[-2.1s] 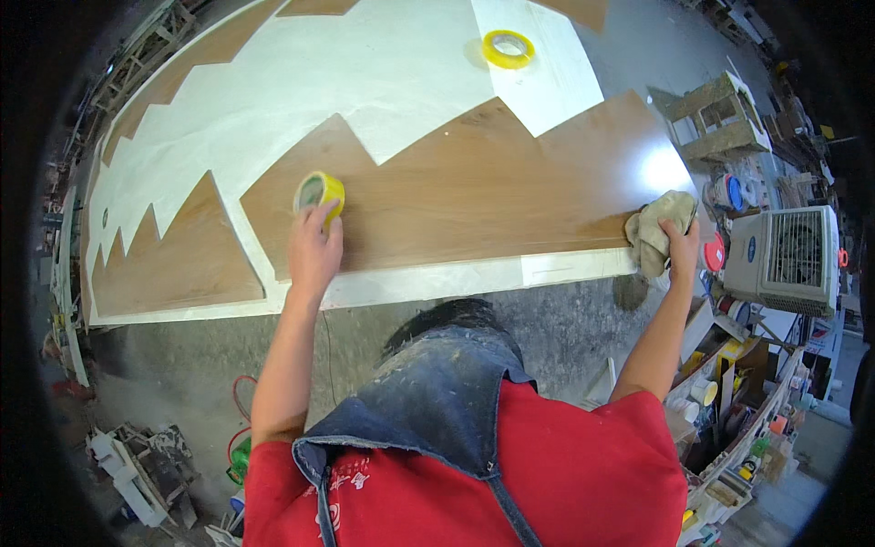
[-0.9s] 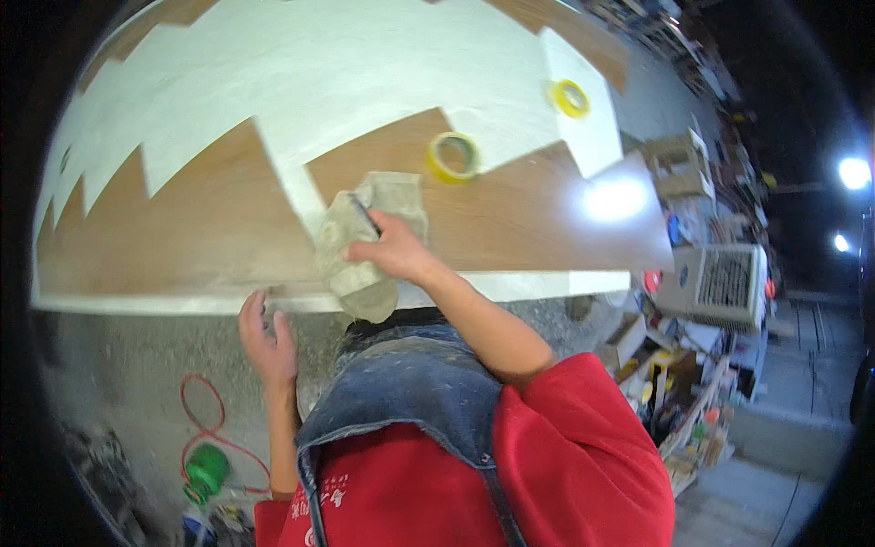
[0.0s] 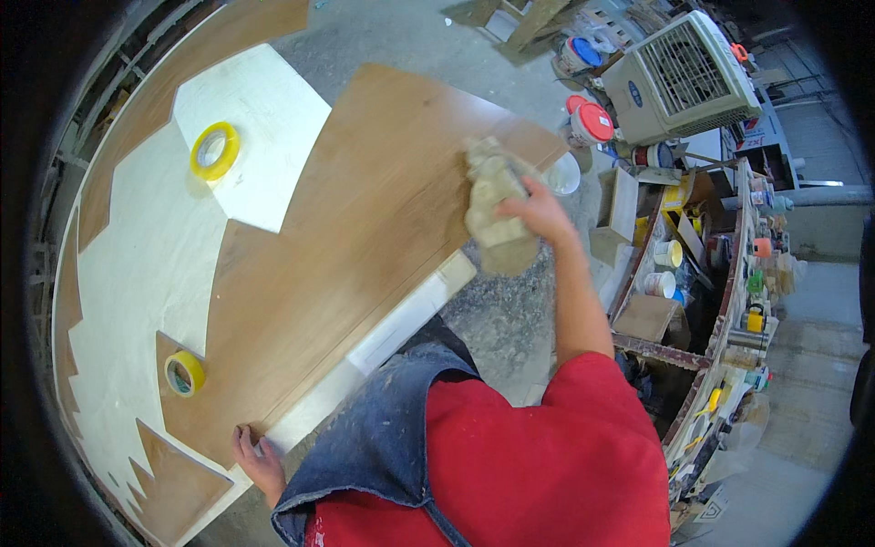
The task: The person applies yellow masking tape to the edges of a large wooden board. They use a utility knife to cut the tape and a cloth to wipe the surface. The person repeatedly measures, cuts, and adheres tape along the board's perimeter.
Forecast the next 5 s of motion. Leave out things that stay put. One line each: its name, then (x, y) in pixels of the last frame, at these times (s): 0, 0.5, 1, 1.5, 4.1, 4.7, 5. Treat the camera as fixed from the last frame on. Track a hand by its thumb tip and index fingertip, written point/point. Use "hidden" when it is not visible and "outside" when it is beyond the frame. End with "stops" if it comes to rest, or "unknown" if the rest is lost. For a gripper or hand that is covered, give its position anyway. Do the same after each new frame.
beige cloth: (498, 205) (608, 145) (321, 103) (312, 153) (286, 157) stops
utility knife: (521, 179) (446, 120) (348, 60) (348, 105) hidden hidden hidden
left hand: (260, 441)/(244, 428) (260, 445)/(244, 431) (265, 446)/(246, 434) (261, 464)/(247, 465) (241, 467)/(231, 463) stops
right hand: (501, 209)/(503, 186) (618, 135)/(627, 132) (334, 90)/(361, 67) (339, 127)/(355, 89) (563, 140)/(555, 143) stops

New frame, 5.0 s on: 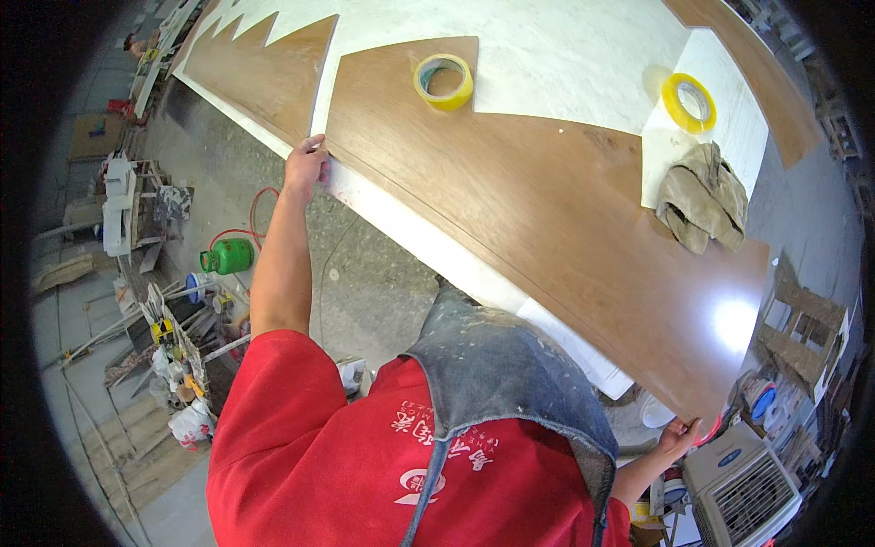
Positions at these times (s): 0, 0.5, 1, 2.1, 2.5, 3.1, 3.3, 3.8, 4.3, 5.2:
left hand: (325, 154)/(323, 137) (327, 154)/(325, 137) (326, 152)/(324, 137) (327, 154)/(326, 139) (332, 150)/(332, 135) (331, 154)/(329, 137) (335, 155)/(335, 140) (341, 160)/(341, 144) stops
right hand: (700, 419)/(699, 410) (700, 420)/(698, 409) (699, 420)/(698, 411) (701, 417)/(700, 408) (700, 422)/(699, 414) (696, 424)/(691, 413) (686, 434)/(679, 428) (609, 338)/(632, 333) (537, 300)/(551, 284) (562, 322)/(583, 319)

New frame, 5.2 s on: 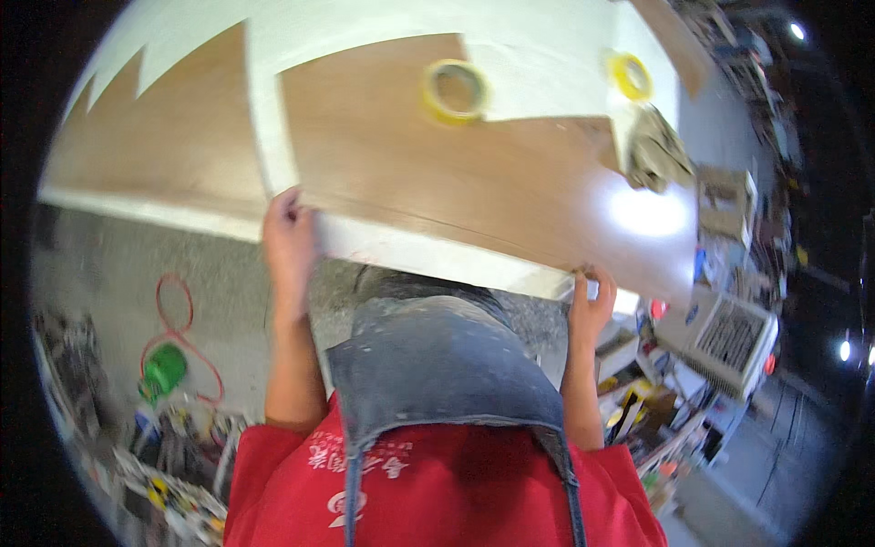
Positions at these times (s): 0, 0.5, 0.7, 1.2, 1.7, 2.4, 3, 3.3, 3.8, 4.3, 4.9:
large zigzag-edged wooden board: (513, 178) (513, 178) (513, 178) (513, 178) (513, 178) (513, 174) (514, 195) (507, 209) (503, 219) (512, 227) (489, 213)
long narrow wood-pattern strip: (499, 242) (526, 249) (521, 248) (546, 226) (530, 190) (516, 219) stops
left hand: (304, 209)/(295, 191) (279, 192)/(270, 182) (272, 189)/(269, 187) (299, 132)/(298, 133) (316, 108)/(314, 112) (310, 69)/(291, 69) (309, 87)/(302, 83) (314, 107)/(305, 102) (324, 125)/(314, 119) (318, 138)/(302, 125) (309, 253)/(302, 247)
right hand: (583, 278)/(596, 269) (658, 294)/(648, 293) (653, 283)/(647, 282) (676, 267)/(669, 272) (664, 242)/(659, 252) (680, 210)/(681, 214) (679, 221)/(683, 229) (676, 227)/(681, 233) (677, 234)/(679, 243) (676, 241)/(682, 242) (516, 215)/(513, 189)

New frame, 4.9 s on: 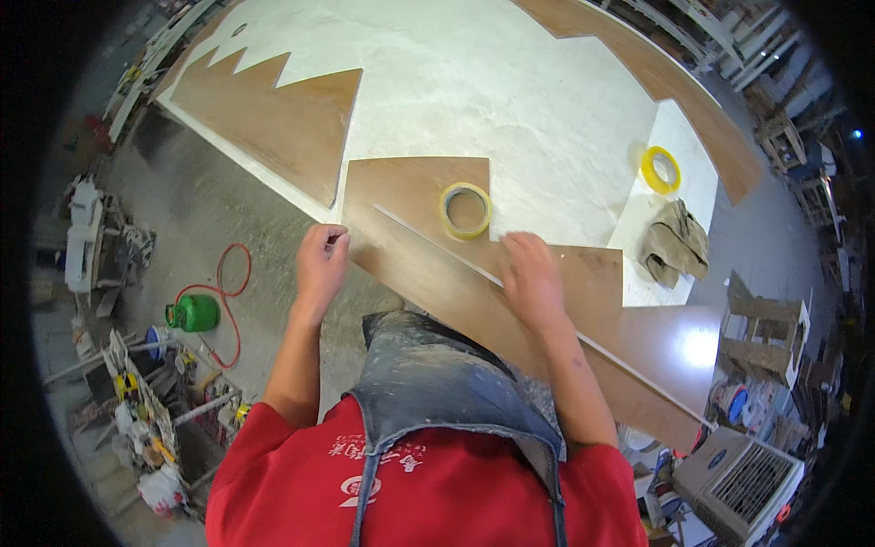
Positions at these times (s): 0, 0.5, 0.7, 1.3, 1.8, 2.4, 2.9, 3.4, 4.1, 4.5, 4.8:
yellow tape roll with cardboard core: (465, 211) (463, 228) (391, 319) (373, 377) (346, 357) (331, 328) (348, 301) (349, 291) (353, 288) (357, 282) (357, 280)
left hand: (344, 238)/(341, 233) (293, 225)/(295, 221) (319, 240)/(330, 231) (331, 336)/(330, 328) (316, 297)/(313, 294) (312, 330)/(313, 325) (363, 248)/(363, 247) (369, 239)/(370, 236) (402, 266)/(423, 252) (409, 257)/(426, 241) (390, 287)/(408, 269)
right hand: (509, 266)/(510, 242) (466, 257)/(472, 251) (427, 339)/(423, 327) (415, 374)/(392, 366) (376, 360)/(372, 351) (335, 344)/(352, 333) (339, 304)/(349, 312) (342, 291)/(351, 302) (345, 291)/(355, 296) (350, 287)/(360, 289) (374, 301)/(382, 296)

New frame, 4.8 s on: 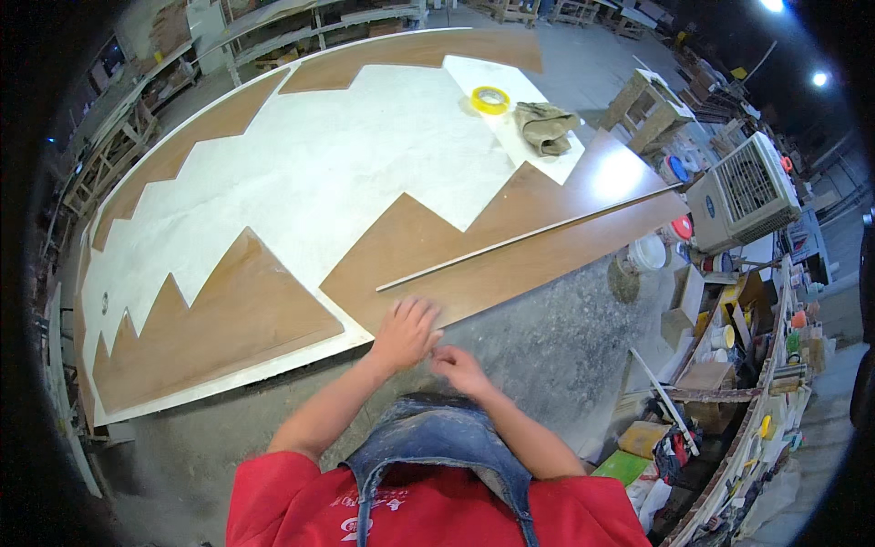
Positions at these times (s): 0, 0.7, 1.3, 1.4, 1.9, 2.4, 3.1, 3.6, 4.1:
yellow tape roll with cardboard core: (407, 364) (408, 353) (408, 353) (408, 353) (408, 353) (408, 353) (422, 375) stops
utility knife: hidden hidden hidden hidden (516, 107) (542, 144) (434, 341) (428, 343) (422, 343)
left hand: (436, 334)/(433, 308) (561, 247)/(545, 227) (572, 177)/(553, 174) (578, 178)/(558, 172) (489, 304)/(481, 302) (410, 366)/(382, 370) (418, 352)/(418, 351) stops
right hand: (434, 360)/(433, 354) (617, 174)/(554, 144) (610, 125)/(566, 107) (603, 119)/(566, 104) (512, 113)/(520, 108) (530, 135)/(532, 138) (452, 345)/(442, 332) (448, 344)/(441, 333) (444, 344)/(440, 333)

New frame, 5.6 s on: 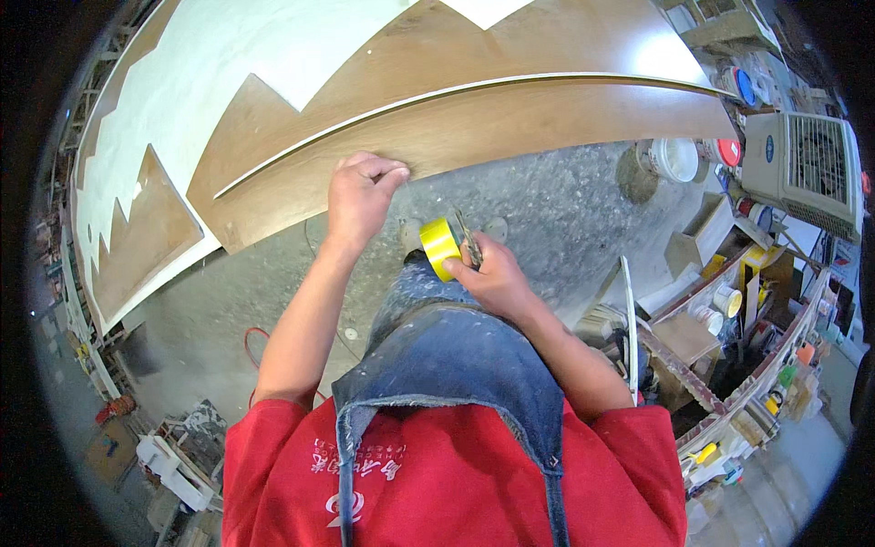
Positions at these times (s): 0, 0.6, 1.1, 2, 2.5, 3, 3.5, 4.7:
yellow tape roll with cardboard core: (444, 248) (435, 236) (431, 235) (436, 242) (436, 243) (453, 259) (614, 192) (633, 210)
utility knife: (468, 239) (454, 234) (449, 229) (464, 191) (461, 190) (541, 188) (631, 183) (628, 221)
left hand: (400, 176)/(398, 174) (444, 140)/(444, 100) (425, 171)/(416, 140) (426, 205)/(435, 209) (432, 209)/(443, 212) (449, 229)/(456, 229) (583, 174)/(580, 165) (620, 108)/(631, 74)
right hand: (447, 263)/(463, 256) (434, 254)/(450, 249) (433, 259)/(446, 251) (484, 202)/(493, 190) (482, 198)/(497, 189) (546, 201)/(558, 193) (606, 211)/(609, 205) (619, 231)/(624, 227)

